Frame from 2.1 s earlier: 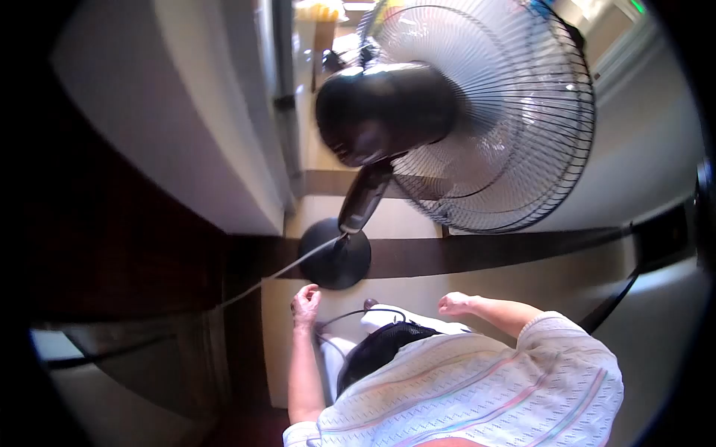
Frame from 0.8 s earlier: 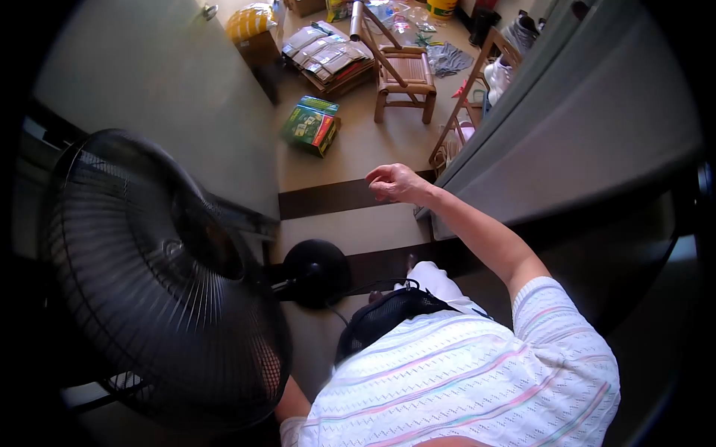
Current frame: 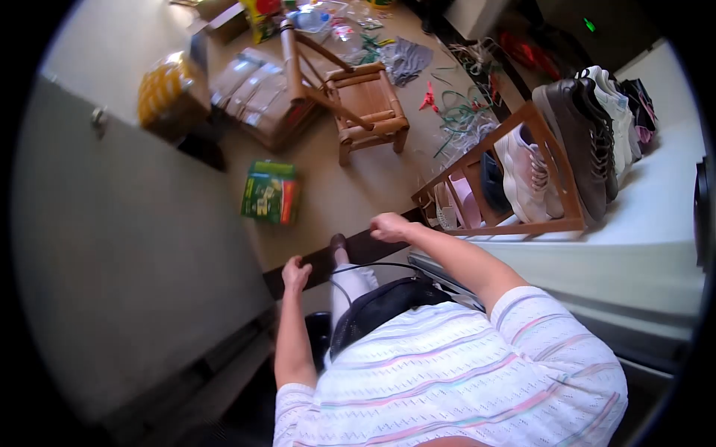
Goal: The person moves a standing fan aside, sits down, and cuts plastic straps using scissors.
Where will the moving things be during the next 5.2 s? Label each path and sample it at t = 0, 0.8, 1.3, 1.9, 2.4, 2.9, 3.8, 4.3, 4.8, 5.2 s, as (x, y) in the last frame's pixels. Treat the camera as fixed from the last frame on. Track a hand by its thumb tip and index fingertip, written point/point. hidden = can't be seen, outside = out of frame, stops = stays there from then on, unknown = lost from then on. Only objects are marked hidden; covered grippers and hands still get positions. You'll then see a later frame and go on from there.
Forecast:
small wooden chair: (354, 103) (341, 99) (316, 125) (325, 111) (362, 142) (362, 142) hidden hidden hidden hidden
red-handled scissors: hidden hidden (540, 139) (540, 139) (540, 139) (540, 139) (540, 139) (540, 139) (543, 120) (449, 131)
left hand: (309, 266)/(299, 257) (309, 102)/(309, 102) (288, 158)/(286, 158) (359, 74)/(354, 77) (397, 58)/(395, 61) (407, 104)/(404, 107) (421, 100)/(426, 101) (434, 90)/(439, 91) (433, 86)/(438, 87) (427, 91)/(432, 92)
right hand: (375, 235)/(373, 231) (451, 240)/(450, 242) (458, 239)/(456, 241) (430, 171)/(429, 175) (423, 101)/(419, 107) (434, 133)/(441, 138) (428, 143)/(432, 145) (501, 116)/(502, 118) (537, 121)/(550, 122) (449, 131)/(453, 130)

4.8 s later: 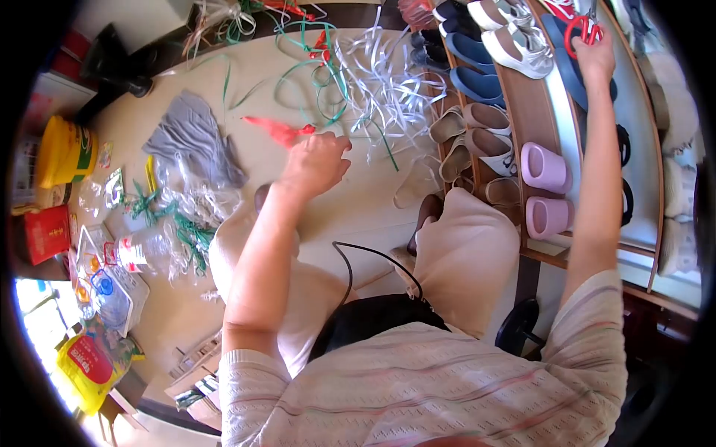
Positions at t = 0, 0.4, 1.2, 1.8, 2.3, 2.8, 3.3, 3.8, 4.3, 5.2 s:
red-handled scissors: (585, 27) (389, 135) (371, 134) (440, 135) (392, 171) (393, 179) (392, 180) (391, 185) stops
long green plastic strap: (328, 96) (328, 96) (326, 105) (410, 154) (304, 101) (316, 100) (321, 101) (323, 103) (323, 106) (330, 113)
left hand: (344, 165)/(343, 149) (352, 187)/(353, 172) (337, 203)/(334, 188) (420, 191)/(420, 194) (303, 90)/(306, 83) (325, 100)/(323, 89) (331, 102)/(329, 89) (332, 105)/(330, 93) (328, 102)/(329, 99) (335, 108)/(333, 117)
right hand: (574, 32)/(592, 22) (390, 135)/(388, 125) (363, 141)/(367, 124) (421, 134)/(425, 113) (380, 170)/(366, 165) (377, 180)/(366, 178) (375, 186)/(367, 181) (375, 192)/(370, 187) stops

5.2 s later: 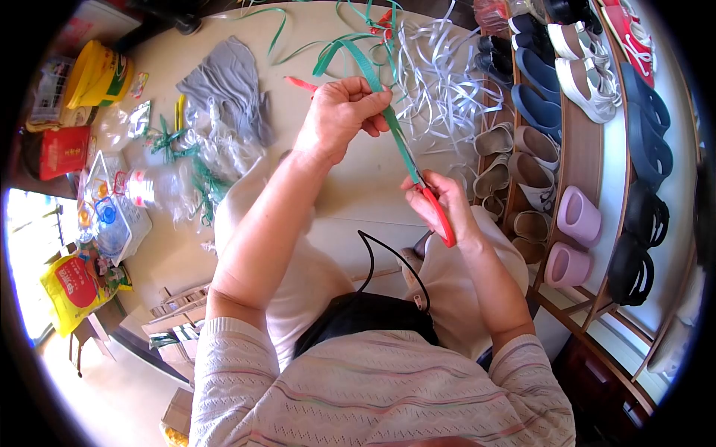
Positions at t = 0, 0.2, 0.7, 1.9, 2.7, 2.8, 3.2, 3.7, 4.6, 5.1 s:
left hand: (389, 93)/(384, 102) (375, 81)/(371, 93) (386, 88)/(384, 92) (394, 94)/(388, 105) (390, 93)/(382, 104) (393, 99)/(385, 109) (379, 87)/(372, 95) (394, 104)/(384, 109) (378, 90)/(375, 98) (389, 100)/(381, 109)

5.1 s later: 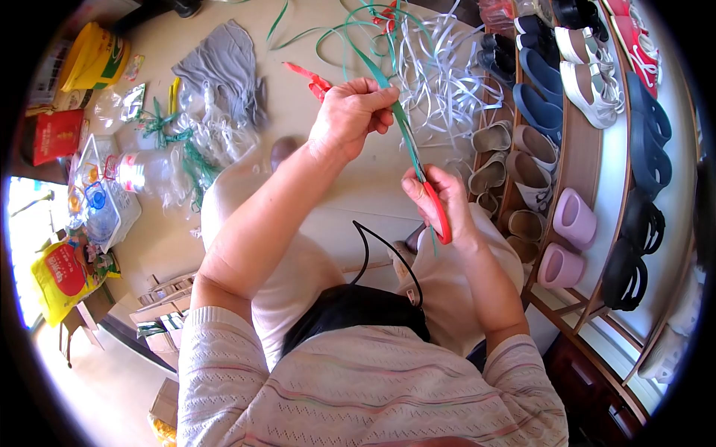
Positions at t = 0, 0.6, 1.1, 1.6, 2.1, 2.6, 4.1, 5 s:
red-handled scissors: (428, 191) (427, 189) (426, 188) (425, 190) (427, 191) (428, 190) (453, 182) (434, 189)
long green plastic strap: (389, 95) (390, 94) (388, 92) (384, 89) (393, 100) (388, 96) (375, 89) (380, 95)
left hand: (395, 88)/(386, 97) (393, 89)/(388, 95) (392, 85)/(387, 94) (388, 83)/(384, 89) (398, 94)/(390, 100) (389, 84)/(389, 86) (376, 67)/(368, 76) (390, 81)/(376, 88)
right hand: (402, 183)/(408, 185) (403, 182)/(407, 185) (402, 182)/(407, 185) (401, 185)/(405, 190) (404, 182)/(405, 187) (404, 180)/(407, 187) (435, 180)/(431, 182) (411, 187)/(412, 186)

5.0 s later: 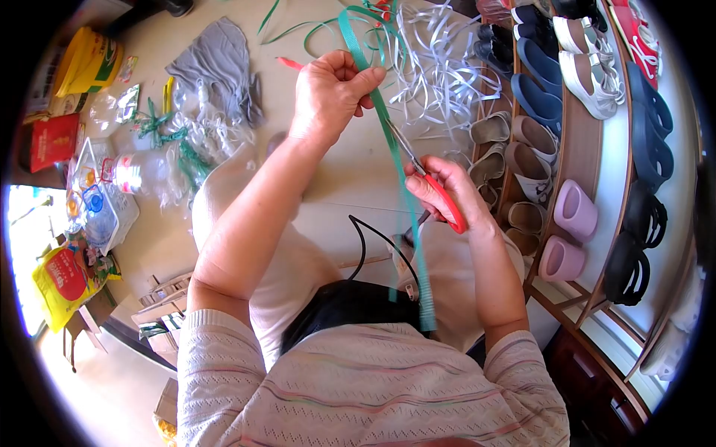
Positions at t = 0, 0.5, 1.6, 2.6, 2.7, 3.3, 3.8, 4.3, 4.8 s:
left hand: (382, 72)/(368, 79) (382, 73)/(370, 81) (389, 77)/(382, 90) (388, 77)/(378, 87) (386, 77)/(377, 87) (380, 70)/(378, 79) (386, 81)/(378, 89) (378, 70)/(378, 77) (385, 81)/(378, 91)
right hand: (406, 181)/(408, 179) (405, 180)/(409, 182) (396, 170)/(399, 170) (397, 171)/(397, 176) (395, 172)/(397, 177) (392, 178)/(397, 183) stops

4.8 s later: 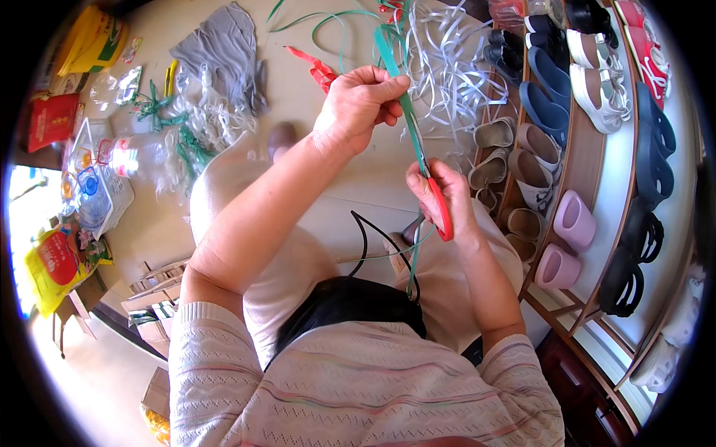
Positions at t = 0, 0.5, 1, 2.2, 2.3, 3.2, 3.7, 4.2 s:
long green plastic strap: (401, 91) (398, 86) (405, 94) (407, 98) (407, 98) (409, 102) (410, 104) (401, 92)

